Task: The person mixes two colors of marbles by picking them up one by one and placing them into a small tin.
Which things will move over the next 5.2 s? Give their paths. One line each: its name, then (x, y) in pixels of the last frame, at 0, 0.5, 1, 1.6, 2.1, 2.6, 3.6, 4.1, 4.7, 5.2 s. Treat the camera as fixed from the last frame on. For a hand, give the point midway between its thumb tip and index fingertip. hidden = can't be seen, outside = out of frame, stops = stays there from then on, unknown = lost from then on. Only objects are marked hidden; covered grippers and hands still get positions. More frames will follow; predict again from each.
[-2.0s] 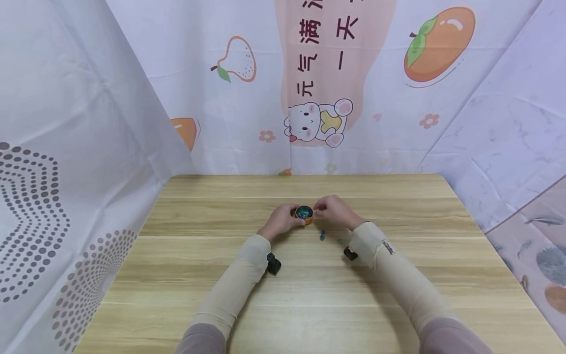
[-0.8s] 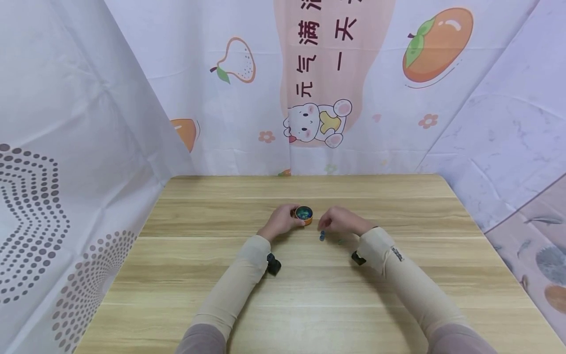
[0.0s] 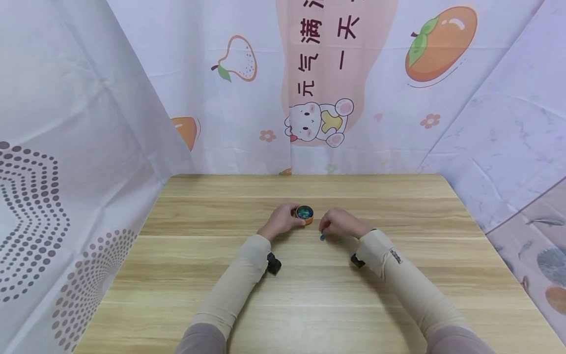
teal glass marble: (323, 232) (319, 218) (315, 212) (309, 208) hidden hidden hidden hidden hidden hidden
right hand: (320, 234) (318, 221) (313, 215) (306, 213) (305, 211) (311, 212) (318, 221) (318, 234) (319, 241) (318, 235)

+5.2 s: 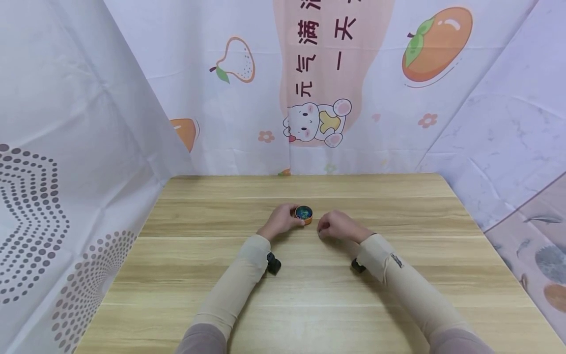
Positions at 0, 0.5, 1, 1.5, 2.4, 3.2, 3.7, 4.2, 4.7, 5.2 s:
blue glass marble: (319, 233) (312, 217) (310, 213) (311, 212) hidden hidden hidden hidden hidden hidden
pale green glass marble: (339, 241) (339, 241) (339, 241) (339, 241) (339, 241) (339, 241) (339, 241) (337, 239) (329, 229) (319, 215)
right hand: (317, 235) (311, 219) (307, 217) (310, 216) (318, 223) (331, 235) (336, 243) (335, 242) (329, 228) (318, 218)

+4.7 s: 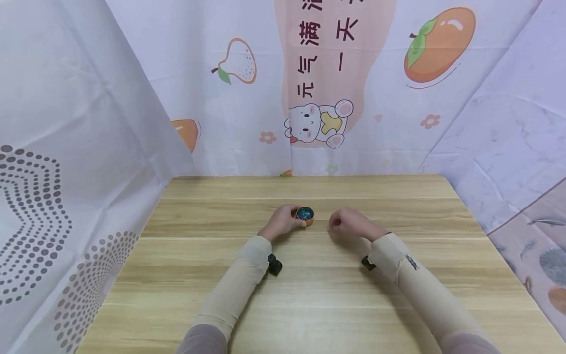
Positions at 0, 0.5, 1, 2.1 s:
pale green glass marble: (331, 230) (321, 217) (312, 211) hidden
right hand: (330, 230) (320, 220) (311, 214) (312, 213)

